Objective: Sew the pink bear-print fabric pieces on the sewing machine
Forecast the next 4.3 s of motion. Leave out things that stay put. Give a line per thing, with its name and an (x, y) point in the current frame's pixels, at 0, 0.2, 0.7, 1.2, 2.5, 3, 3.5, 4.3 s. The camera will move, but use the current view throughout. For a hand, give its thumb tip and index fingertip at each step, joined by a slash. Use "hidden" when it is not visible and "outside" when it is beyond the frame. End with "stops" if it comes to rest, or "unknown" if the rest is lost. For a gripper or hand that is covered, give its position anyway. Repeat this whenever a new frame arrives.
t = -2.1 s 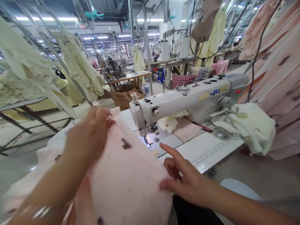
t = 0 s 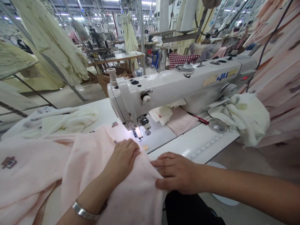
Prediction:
pink bear-print garment: (80, 172) (82, 171) (74, 172) (79, 162) (65, 167) (66, 169) (67, 171) (75, 164)
left hand: (137, 149)/(137, 153) (137, 145)/(138, 149) (139, 156)/(141, 146) (136, 148)/(138, 140) (122, 165)/(121, 151) unknown
right hand: (164, 183)/(158, 186) (162, 185)/(157, 186) (152, 170)/(147, 172) (148, 163)/(143, 163) (73, 176)/(73, 162) (157, 168)/(150, 163) (147, 149)/(148, 148) (141, 135)/(143, 136)

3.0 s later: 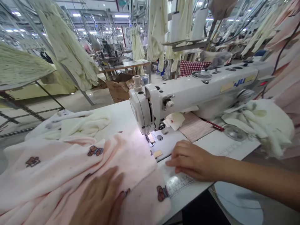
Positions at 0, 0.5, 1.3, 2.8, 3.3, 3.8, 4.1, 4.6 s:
pink bear-print garment: (86, 170) (88, 172) (94, 166) (108, 171) (102, 173) (103, 173) (105, 169) (103, 165)
right hand: (176, 175)/(167, 169) (161, 154)/(162, 153) (154, 139)/(156, 140) (159, 149)/(160, 146) (160, 141)/(164, 140) (163, 168)/(155, 149) (162, 161)/(154, 144) (158, 151)/(154, 140)

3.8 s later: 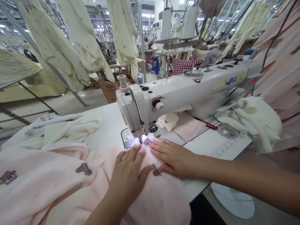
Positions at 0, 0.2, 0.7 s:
pink bear-print garment: (89, 184) (92, 179) (90, 174)
left hand: (147, 164)/(145, 152) (146, 158)/(144, 149) (143, 150)/(137, 142)
right hand: (156, 172)/(148, 152) (155, 165)/(147, 147) (151, 154)/(147, 143)

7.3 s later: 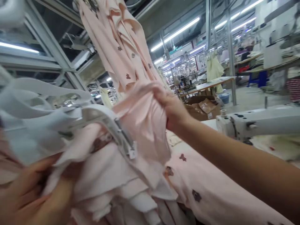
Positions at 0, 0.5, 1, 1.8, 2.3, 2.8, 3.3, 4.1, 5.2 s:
pink bear-print garment: (211, 187) (205, 170) (217, 158) (200, 169) (194, 170) (194, 169) (200, 165) (215, 167) (189, 153)
stack of small rounded pink fabric pieces: (145, 122) (262, 160) outside outside stops

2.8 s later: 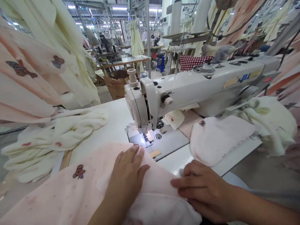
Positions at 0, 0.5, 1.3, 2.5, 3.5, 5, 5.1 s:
pink bear-print garment: (101, 187) (112, 173) (131, 163) (101, 153) outside (94, 189) (82, 219)
left hand: (143, 160)/(144, 148) (151, 152)/(150, 141) (167, 174)/(162, 155) (133, 127)/(134, 120) unknown
right hand: (189, 197)/(180, 195) (192, 186)/(183, 183) (198, 185)/(196, 183) (149, 144)/(146, 143) (198, 189)/(189, 187) (181, 173)/(173, 180) outside

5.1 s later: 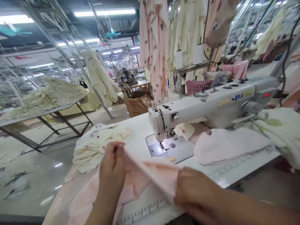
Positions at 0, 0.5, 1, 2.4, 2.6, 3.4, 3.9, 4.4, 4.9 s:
pink bear-print garment: (129, 184) (137, 178) (141, 172) (124, 151) (124, 151) (132, 190) (132, 195) (147, 197) (144, 188)
left hand: (123, 140)/(126, 140) (159, 150)/(160, 152) (170, 160)/(166, 150) (156, 144)/(154, 138) unknown
right hand: (184, 193)/(181, 202) (201, 195)/(194, 197) (207, 192)/(200, 193) (168, 151)/(166, 152) (169, 157)/(166, 157) (188, 212)/(193, 200) outside/(174, 197) (187, 216)/(175, 180) (174, 174)/(166, 166)

